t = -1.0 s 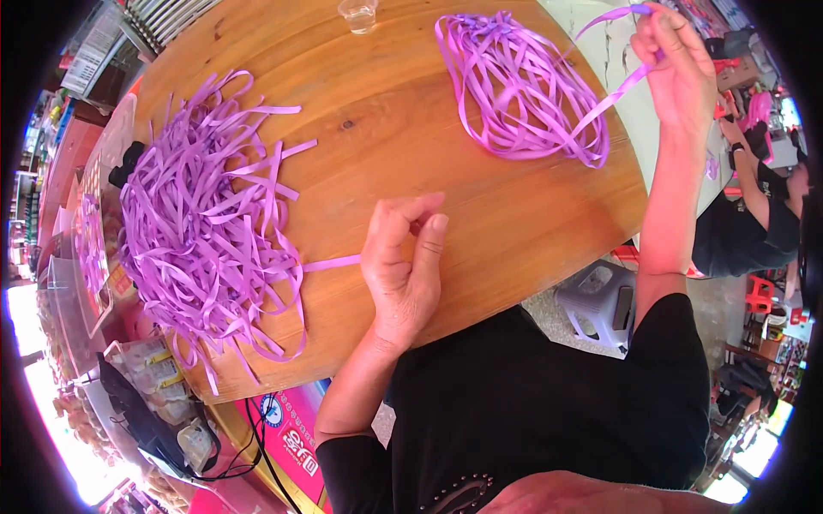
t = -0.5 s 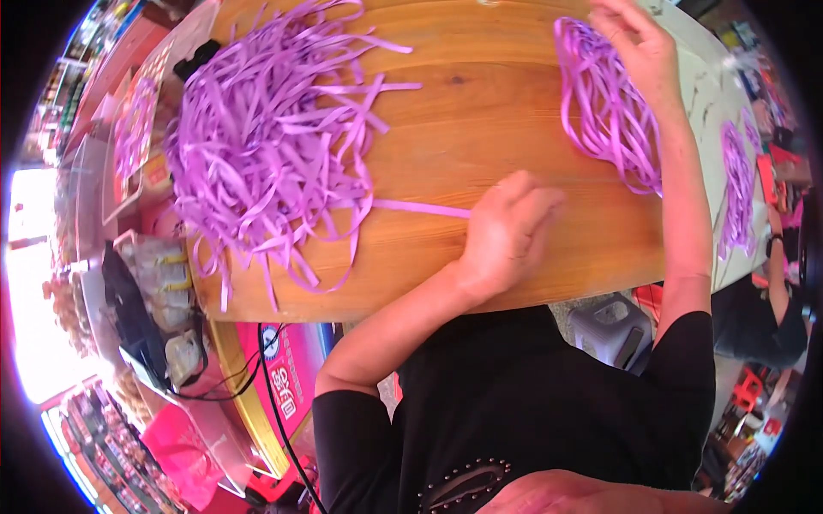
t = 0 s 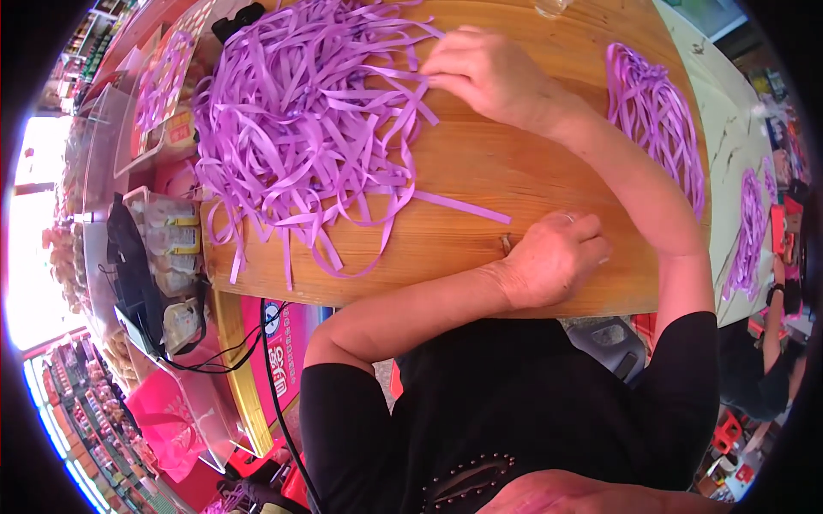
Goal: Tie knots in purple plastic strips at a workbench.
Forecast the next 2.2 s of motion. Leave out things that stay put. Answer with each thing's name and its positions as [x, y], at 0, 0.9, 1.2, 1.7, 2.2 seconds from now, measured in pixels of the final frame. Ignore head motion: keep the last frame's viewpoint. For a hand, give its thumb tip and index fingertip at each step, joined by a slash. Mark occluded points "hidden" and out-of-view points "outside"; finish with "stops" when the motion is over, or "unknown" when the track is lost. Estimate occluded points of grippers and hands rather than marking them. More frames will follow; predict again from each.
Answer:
left hand: [593, 261]/[602, 251] [590, 273]/[603, 260] [568, 281]/[583, 269] [567, 283]/[580, 273] [575, 201]/[590, 185]
right hand: [434, 81]/[429, 69] [320, 88]/[317, 82] [295, 98]/[301, 95] [287, 77]/[297, 75] [526, 70]/[490, 49]

